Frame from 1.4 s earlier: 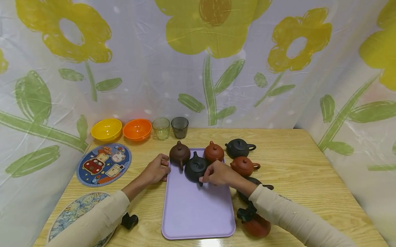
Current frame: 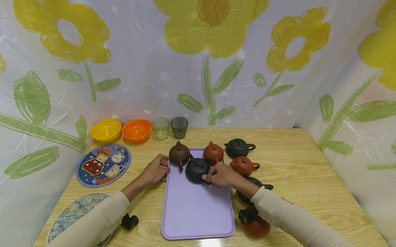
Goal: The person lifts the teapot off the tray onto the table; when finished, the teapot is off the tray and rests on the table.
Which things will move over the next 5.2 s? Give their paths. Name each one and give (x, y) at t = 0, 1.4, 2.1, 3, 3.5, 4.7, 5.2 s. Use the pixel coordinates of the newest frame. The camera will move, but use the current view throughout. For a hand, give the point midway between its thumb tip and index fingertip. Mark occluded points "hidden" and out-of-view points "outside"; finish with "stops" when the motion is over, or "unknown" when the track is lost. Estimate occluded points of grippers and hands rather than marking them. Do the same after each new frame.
black clay teapot: (197, 169) (205, 175) (215, 175) (241, 168) (259, 158) (270, 156) (269, 158)
right hand: (201, 179) (214, 180) (226, 178) (253, 169) (270, 160) (277, 156) (275, 157)

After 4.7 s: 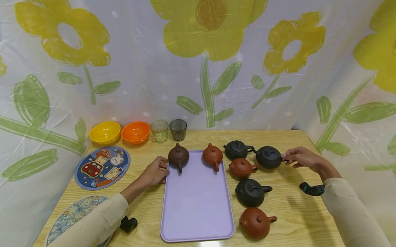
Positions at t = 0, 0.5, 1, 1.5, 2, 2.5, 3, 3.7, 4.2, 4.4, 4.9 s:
right hand: (276, 157) (274, 158) (274, 159) (275, 158) (279, 147) (256, 146) (222, 150) (185, 160) (176, 164) (174, 165) (174, 167)

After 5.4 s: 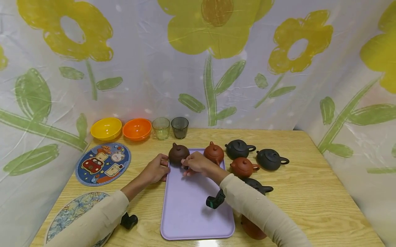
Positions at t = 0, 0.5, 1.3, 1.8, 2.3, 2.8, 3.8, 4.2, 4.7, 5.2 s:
dark brown clay teapot: (179, 154) (181, 151) (197, 148) (208, 155) (221, 159) (239, 164) (272, 172) (278, 176) (280, 180) (281, 181)
right hand: (178, 164) (181, 159) (200, 157) (215, 164) (229, 168) (247, 171) (281, 177) (288, 180) (288, 184) (289, 184)

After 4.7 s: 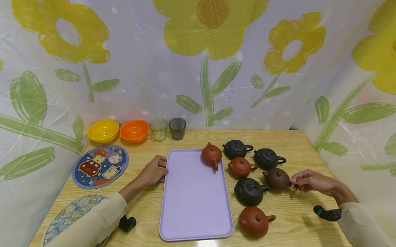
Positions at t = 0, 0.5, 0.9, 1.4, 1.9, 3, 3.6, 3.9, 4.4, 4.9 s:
right hand: (285, 183) (286, 183) (287, 184) (289, 181) (288, 166) (232, 154) (218, 150) (213, 152) (208, 152) (208, 155)

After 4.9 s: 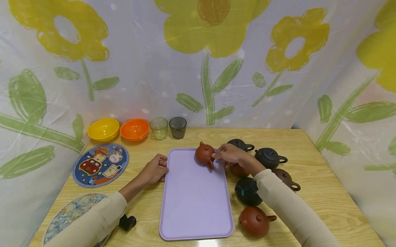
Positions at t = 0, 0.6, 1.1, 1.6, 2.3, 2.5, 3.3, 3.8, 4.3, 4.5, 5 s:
red clay teapot: (205, 154) (205, 154) (205, 154) (201, 155) (201, 155) (200, 155) (205, 156) (217, 163) (230, 174) (237, 180) (251, 193)
right hand: (209, 154) (205, 165) (206, 165) (205, 162) (203, 161) (204, 160) (212, 159) (226, 167) (240, 177) (247, 182) (264, 193)

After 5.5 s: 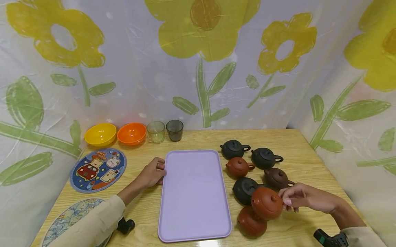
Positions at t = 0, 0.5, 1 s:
red clay teapot: (267, 203) (286, 205) (286, 206)
right hand: (280, 202) (299, 206) (297, 209)

